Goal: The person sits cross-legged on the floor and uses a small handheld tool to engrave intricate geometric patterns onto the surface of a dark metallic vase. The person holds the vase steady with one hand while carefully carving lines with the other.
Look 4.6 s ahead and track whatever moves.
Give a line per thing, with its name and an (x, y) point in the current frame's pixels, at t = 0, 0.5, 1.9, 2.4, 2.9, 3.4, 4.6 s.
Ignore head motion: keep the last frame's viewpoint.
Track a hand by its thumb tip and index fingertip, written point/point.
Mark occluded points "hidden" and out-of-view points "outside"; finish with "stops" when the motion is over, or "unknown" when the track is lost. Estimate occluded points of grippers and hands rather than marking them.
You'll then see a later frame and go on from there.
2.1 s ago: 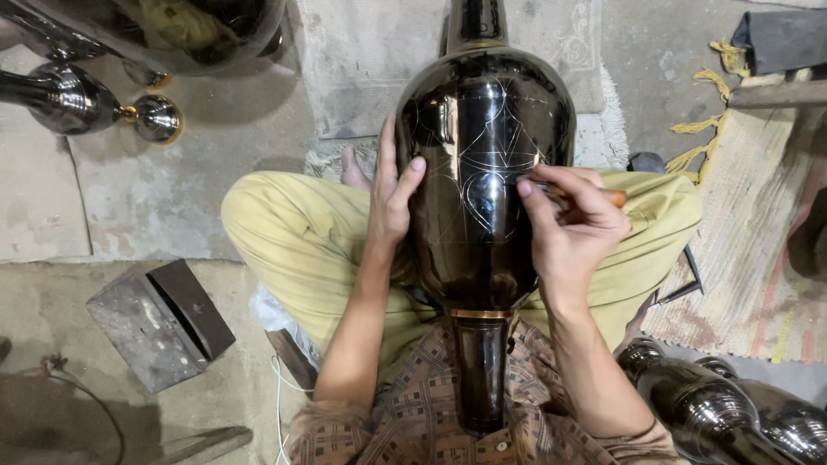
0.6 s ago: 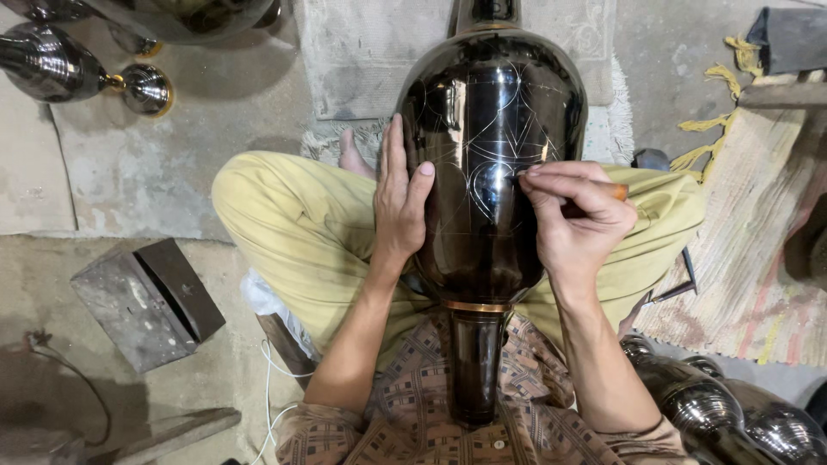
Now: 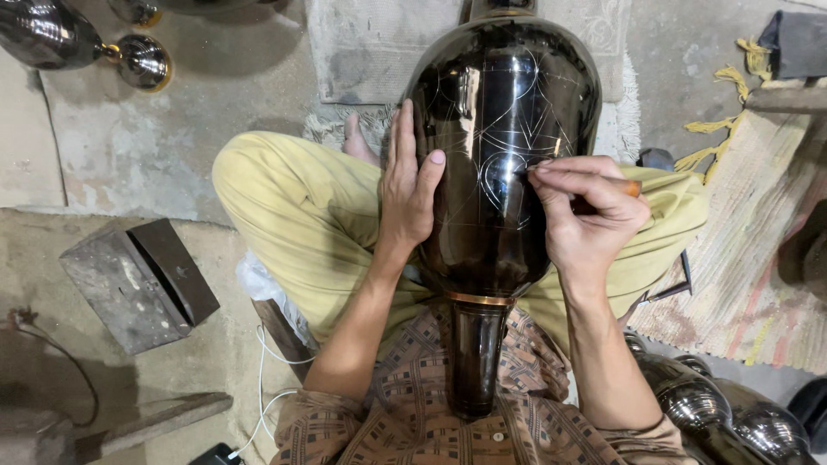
orange-handled engraving tool: (587, 181) (585, 177) (586, 188) (585, 197) (587, 200) (603, 163) (605, 137)
right hand: (535, 176)/(541, 173) (536, 177)/(538, 178) (539, 196)/(540, 198) (534, 205)/(541, 206) (539, 212)/(545, 215) (552, 174)/(557, 173) (552, 151)/(557, 151)

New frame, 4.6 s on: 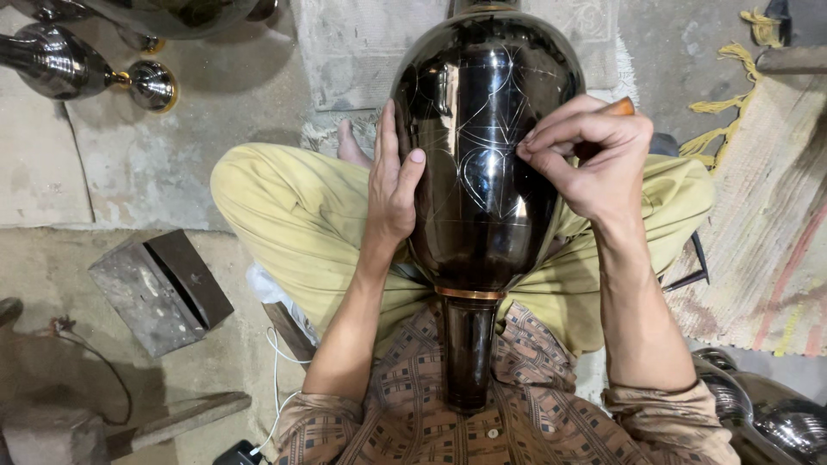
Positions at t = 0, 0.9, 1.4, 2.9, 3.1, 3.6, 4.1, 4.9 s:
orange-handled engraving tool: (579, 128) (594, 153) (594, 167) (592, 200) (591, 201) (586, 210) (579, 218) (571, 226)
right hand: (530, 145)/(532, 144) (540, 160)/(545, 158) (539, 170)/(550, 170) (538, 185)/(550, 192) (534, 187)/(546, 194) (531, 196)/(542, 204) (524, 203)/(536, 211) (519, 214)/(526, 225)

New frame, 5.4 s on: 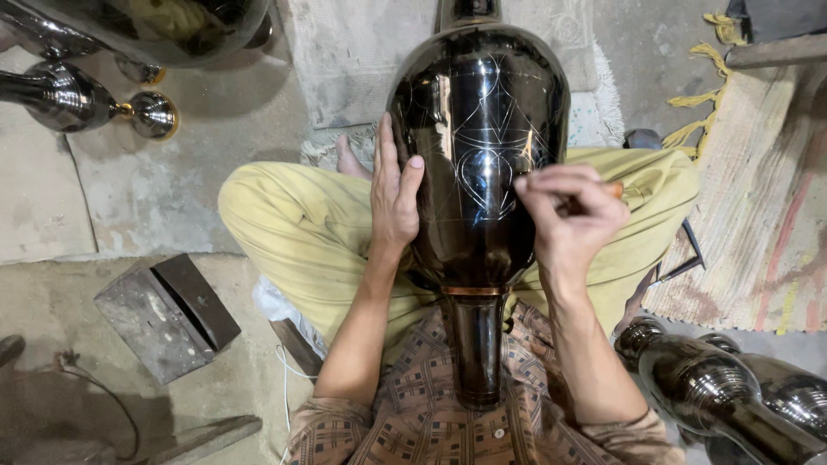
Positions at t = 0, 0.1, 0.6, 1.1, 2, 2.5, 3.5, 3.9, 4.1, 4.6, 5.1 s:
orange-handled engraving tool: (574, 186) (562, 165) (568, 168) (565, 171) (556, 165) (553, 162) (552, 167) (555, 171) (559, 174) (569, 137) (561, 125)
right hand: (525, 179)/(532, 185) (514, 166)/(521, 166) (516, 157)/(525, 162) (516, 160)/(522, 164) (506, 163)/(511, 169) (505, 167)/(509, 171) (501, 172)/(508, 178) (503, 179)/(511, 185) (506, 184)/(516, 192) (525, 141)/(525, 151) (512, 144)/(519, 143)

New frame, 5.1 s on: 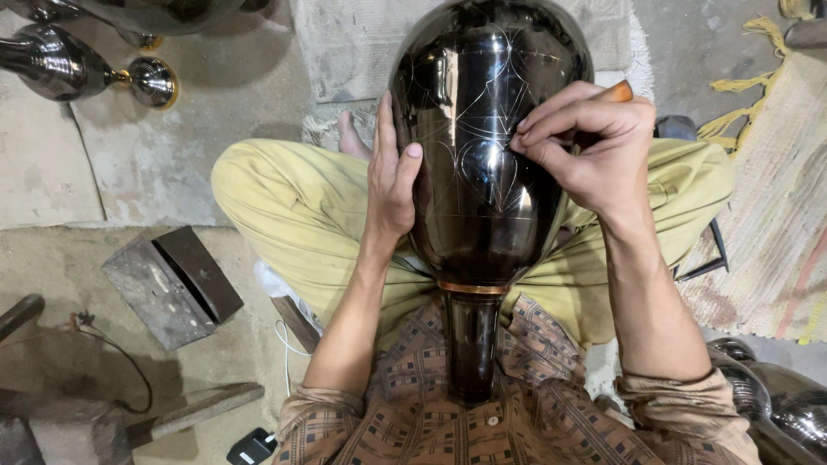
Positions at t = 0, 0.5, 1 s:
orange-handled engraving tool: (576, 115) (582, 120) (588, 130)

